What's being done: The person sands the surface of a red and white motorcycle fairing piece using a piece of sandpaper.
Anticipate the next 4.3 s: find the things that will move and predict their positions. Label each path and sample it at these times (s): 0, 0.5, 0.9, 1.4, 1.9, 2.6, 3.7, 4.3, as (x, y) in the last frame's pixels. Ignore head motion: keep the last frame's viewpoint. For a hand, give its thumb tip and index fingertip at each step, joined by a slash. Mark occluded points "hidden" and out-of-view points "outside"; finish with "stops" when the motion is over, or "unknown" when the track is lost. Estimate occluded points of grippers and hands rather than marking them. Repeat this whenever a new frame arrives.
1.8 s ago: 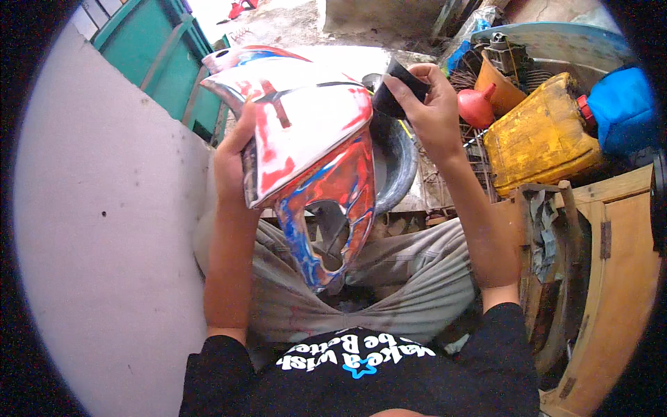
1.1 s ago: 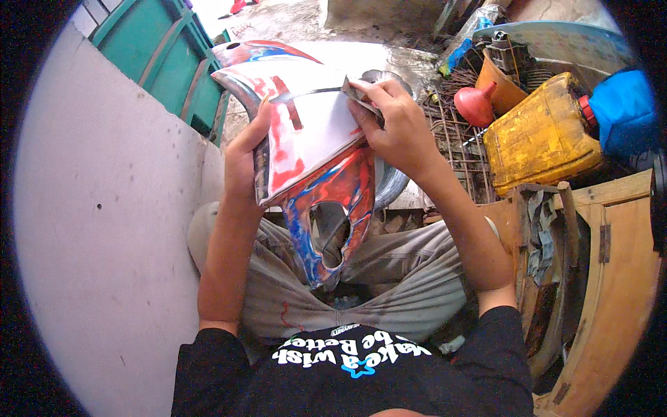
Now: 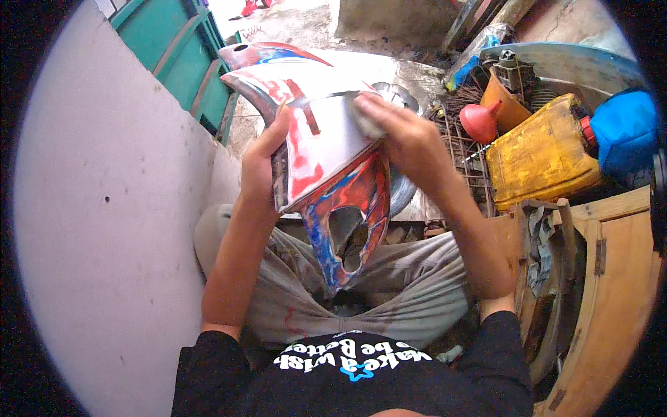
gray piece of sandpaper: (368, 117) (347, 129) (362, 118) (320, 169) (375, 105) (334, 146) (346, 138) (347, 133)
right hand: (385, 126)/(361, 99) (374, 143)/(357, 113) (377, 127)/(359, 102) (353, 166)/(327, 144) (388, 124)/(373, 101) (356, 155)/(337, 130) (361, 150)/(343, 122) (364, 150)/(345, 120)

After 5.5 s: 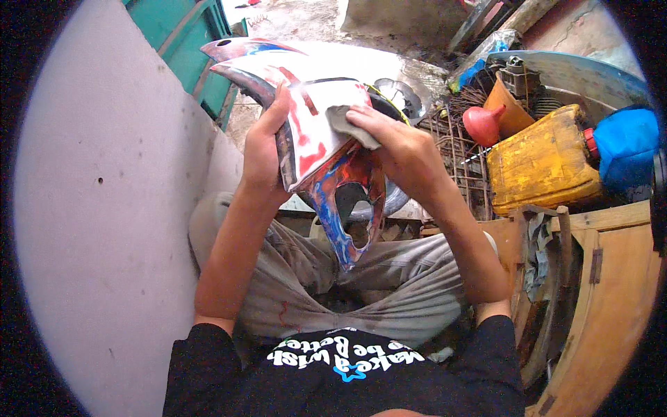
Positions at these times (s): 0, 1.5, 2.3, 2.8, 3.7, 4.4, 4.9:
gray piece of sandpaper: (352, 125) (345, 139) (301, 195) (358, 121) (339, 144) (349, 127) (315, 178)
right hand: (367, 140)/(354, 110) (361, 155)/(348, 125) (329, 203)/(302, 178) (370, 142)/(358, 111) (358, 160)/(341, 129) (363, 146)/(352, 116) (340, 190)/(320, 162)

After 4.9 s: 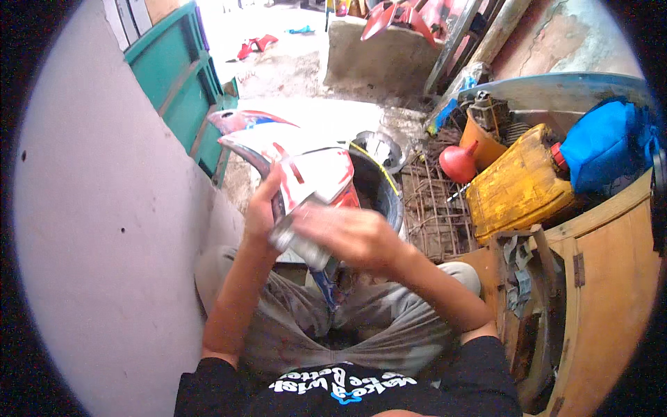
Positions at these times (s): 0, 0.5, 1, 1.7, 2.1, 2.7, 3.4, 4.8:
red and white motorcycle fairing: (313, 188) (313, 190) (312, 196) (303, 197) (308, 191) (310, 191) (314, 193) (319, 199)
gray piece of sandpaper: (302, 231) (306, 231) (337, 186) (315, 209) (297, 237) (299, 233) (303, 241) (339, 180)
right hand: (324, 240)/(306, 218) (328, 236)/(308, 216) (345, 203)/(333, 177) (333, 220)/(318, 197) (325, 237)/(305, 220) (322, 235)/(299, 220) (334, 228)/(309, 213) (350, 198)/(338, 176)

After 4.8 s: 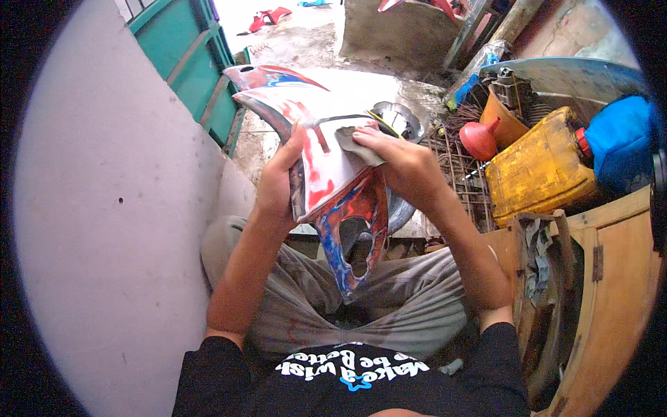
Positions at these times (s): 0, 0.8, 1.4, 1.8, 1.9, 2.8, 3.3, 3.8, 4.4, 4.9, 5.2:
red and white motorcycle fairing: (337, 164) (333, 157) (327, 153) (329, 157) (338, 162) (337, 157) (326, 154) (330, 157) (324, 152) (339, 168) (348, 175)
gray piece of sandpaper: (360, 144) (311, 212) (317, 203) (312, 211) (365, 137) (347, 170) (331, 187) (370, 126) (351, 168) (361, 144) (355, 145)
left hand: (295, 127)/(329, 124) (279, 123)/(320, 112) (285, 118)/(318, 112) (292, 119)/(327, 112) (287, 123)/(327, 116) (303, 127)/(341, 126) (287, 126)/(326, 119) (275, 121)/(306, 112) (280, 119)/(318, 113) (294, 127)/(330, 124) (314, 132)/(328, 128)
right hand: (370, 165)/(358, 140) (336, 212)/(314, 195) (344, 207)/(318, 189) (349, 202)/(327, 184) (378, 155)/(367, 130) (359, 180)/(344, 156) (353, 193)/(331, 173) (390, 148)/(372, 124) (367, 172)/(345, 154) (371, 159)/(358, 133) (372, 164)/(354, 143)

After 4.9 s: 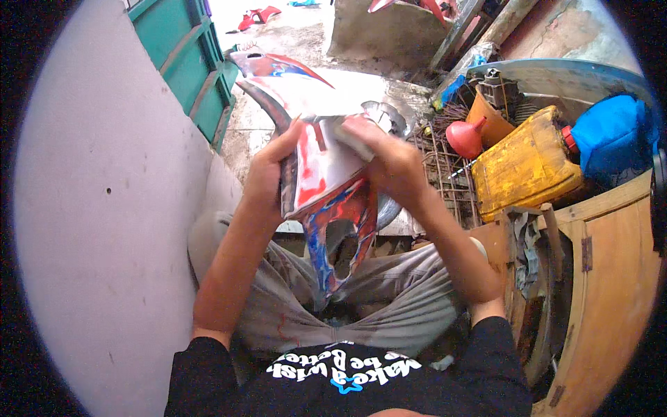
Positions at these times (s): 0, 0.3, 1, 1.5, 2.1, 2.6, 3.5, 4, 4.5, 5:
red and white motorcycle fairing: (330, 160) (339, 168) (340, 157) (337, 155) (334, 154) (328, 143) (331, 140) (324, 148) (327, 155) (328, 143)
gray piece of sandpaper: (352, 138) (346, 139) (367, 115) (366, 117) (361, 117) (320, 192) (327, 187) (338, 162) (346, 131) (318, 187)
left hand: (288, 117)/(323, 116) (306, 124)/(320, 121) (311, 126)/(329, 124) (280, 121)/(325, 119) (273, 115)/(328, 113) (275, 117)/(330, 116) (270, 115)/(330, 117) (285, 114)/(317, 115) (292, 112)/(319, 119) (287, 119)/(334, 119)
right hand: (362, 153)/(350, 126) (363, 157)/(346, 136) (377, 135)/(374, 113) (369, 149)/(359, 119) (360, 153)/(351, 113) (337, 205)/(312, 179) (342, 196)/(319, 170) (349, 174)/(331, 147) (359, 158)/(348, 125) (335, 206)/(311, 179)

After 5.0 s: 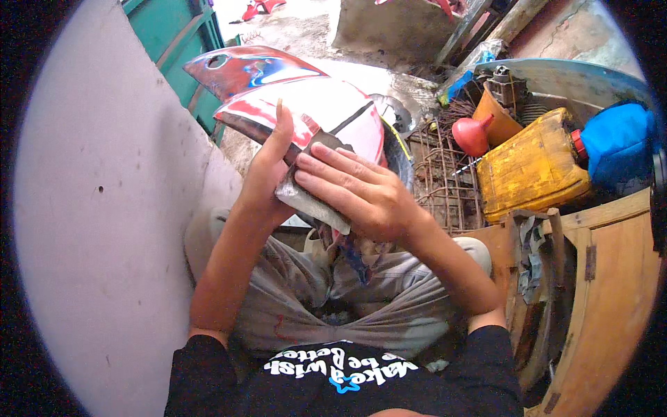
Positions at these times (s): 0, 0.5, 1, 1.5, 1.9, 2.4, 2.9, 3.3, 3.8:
red and white motorcycle fairing: (326, 136) (335, 148) (324, 146) (315, 137) (329, 139) (330, 149) (321, 138) (326, 139) (321, 138)
gray piece of sandpaper: (315, 182) (360, 118) (346, 146) (327, 172) (314, 199) (358, 116) (332, 173) (354, 119) (312, 203)
left hand: (282, 109)/(334, 110) (279, 107)/(335, 110) (268, 106)/(344, 107) (252, 108)/(316, 105) (287, 112)/(306, 110) (286, 113)/(321, 115) (268, 102)/(310, 99) (266, 94)/(315, 92) (260, 97)/(297, 95)
right hand: (332, 202)/(307, 173) (362, 146)/(355, 112) (355, 163)/(340, 134) (340, 184)/(319, 153) (337, 204)/(314, 178) (368, 147)/(360, 108) (347, 189)/(327, 152) (371, 146)/(356, 117) (334, 216)/(303, 194)

